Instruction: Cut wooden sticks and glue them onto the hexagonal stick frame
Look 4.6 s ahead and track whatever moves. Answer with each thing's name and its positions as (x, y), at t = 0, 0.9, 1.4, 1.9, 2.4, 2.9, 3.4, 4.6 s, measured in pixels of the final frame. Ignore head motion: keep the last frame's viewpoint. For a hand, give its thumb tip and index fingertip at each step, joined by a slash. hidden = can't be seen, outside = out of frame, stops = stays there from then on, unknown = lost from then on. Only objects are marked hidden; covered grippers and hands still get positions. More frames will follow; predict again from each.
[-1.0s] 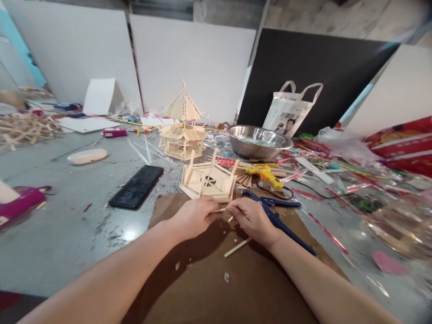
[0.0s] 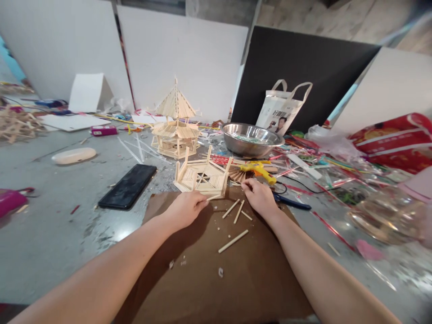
short wooden stick: (231, 209) (231, 209) (226, 212) (222, 209) (215, 207) (219, 199) (217, 203) (216, 200)
left hand: (208, 202)/(204, 210) (207, 200)/(205, 206) (207, 198)/(205, 205) (212, 212)/(205, 214) (210, 210)/(207, 211) (211, 205)/(205, 212) stops
right hand: (244, 185)/(242, 186) (236, 194)/(232, 194) (233, 207)/(231, 209) (225, 209)/(225, 208) (221, 206)/(221, 208) (227, 196)/(226, 200) (222, 201)/(224, 206) unknown

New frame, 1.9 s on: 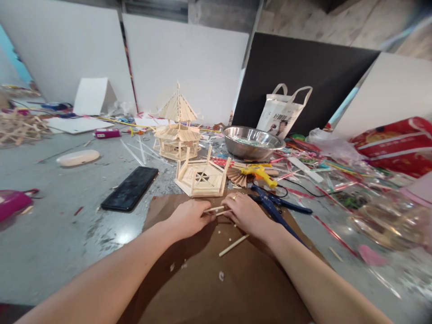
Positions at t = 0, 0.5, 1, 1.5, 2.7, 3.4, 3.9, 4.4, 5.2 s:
blue cutter: (271, 204) (271, 204) (271, 204) (271, 204) hidden (253, 175) (247, 179) (252, 183) (259, 178)
short wooden stick: (215, 209) (214, 207) (213, 204) (211, 206) (211, 203) (201, 190) (206, 198) (208, 197) (211, 195)
short wooden stick: (223, 212) (216, 210) (220, 202) (218, 207) (217, 203) (206, 188) (213, 193) (210, 197) (207, 202)
left hand: (213, 215)/(206, 217) (211, 213)/(208, 214) (212, 208)/(206, 215) (213, 209)/(209, 214) (211, 207)/(207, 212) (209, 194)/(214, 194) (216, 199)/(213, 216) unknown
right hand: (226, 212)/(226, 211) (222, 209)/(222, 211) (228, 199)/(227, 203) (223, 204)/(225, 209) unknown

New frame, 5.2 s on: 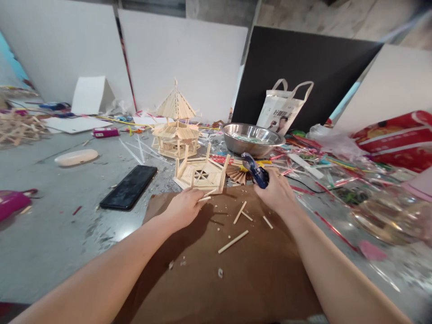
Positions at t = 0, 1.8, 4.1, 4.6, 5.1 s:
blue cutter: (258, 175) (264, 193) stops
yellow glue gun: (263, 165) (257, 162) (301, 179) stops
small brown folding fan: (237, 174) (237, 174) (237, 174) (238, 168) (230, 148)
short wooden stick: (210, 193) (214, 203) stops
short wooden stick: (205, 199) (209, 209) stops
left hand: (207, 199)/(206, 203) (208, 209)/(214, 205) stops
right hand: (257, 183)/(263, 170) (242, 172)/(238, 169) (307, 186)/(312, 186) (253, 177)/(244, 176) (240, 168)/(231, 158)

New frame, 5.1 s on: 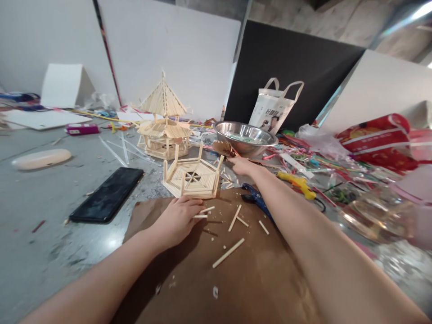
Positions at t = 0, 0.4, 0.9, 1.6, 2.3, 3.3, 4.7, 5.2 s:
small brown folding fan: (223, 148) (214, 160) (214, 160) (214, 160) (214, 160) (214, 160) (217, 151) (225, 144)
short wooden stick: (207, 210) (207, 209) (207, 207) (205, 204) stops
short wooden stick: (200, 217) (200, 217) (200, 214) (199, 211) stops
left hand: (201, 216)/(208, 210) (201, 216)/(207, 211) (202, 214)/(206, 210) (204, 210)/(204, 213) (201, 207)/(202, 212) stops
right hand: (233, 168)/(224, 158) (227, 174)/(218, 172) (232, 184)/(223, 181) (231, 190)/(224, 184) (227, 188)/(223, 185) (223, 179)/(223, 175) (230, 173)/(223, 162) (225, 165)/(225, 163)

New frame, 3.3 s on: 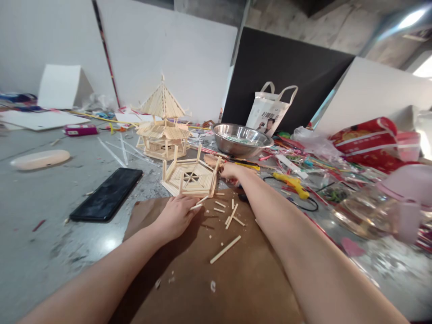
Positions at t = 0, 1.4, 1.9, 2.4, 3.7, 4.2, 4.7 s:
small brown folding fan: (212, 160) (215, 152) (223, 145) (221, 147) hidden (212, 146) (209, 157)
right hand: (221, 179)/(221, 176) (227, 173)/(221, 163) (223, 166)/(223, 163) (226, 164)/(224, 162) unknown

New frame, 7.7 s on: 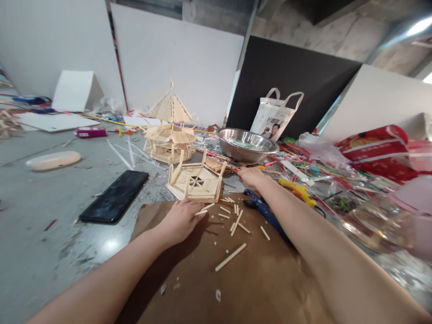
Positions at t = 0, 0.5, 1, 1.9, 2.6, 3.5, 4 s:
short wooden stick: (208, 207) (203, 203) (207, 205) (211, 219) (208, 220) (210, 221) hidden
left hand: (205, 212)/(205, 218) (204, 209)/(203, 214) (203, 211)/(201, 216) (206, 217)/(203, 216) (204, 215)/(204, 215) (211, 222)/(211, 219) (213, 227)/(211, 224)
right hand: (243, 180)/(239, 178) (236, 199)/(235, 200) (241, 203)/(236, 204) (234, 202)/(231, 201) (233, 202)/(230, 204) (214, 225)/(212, 225) (214, 223)/(210, 223)

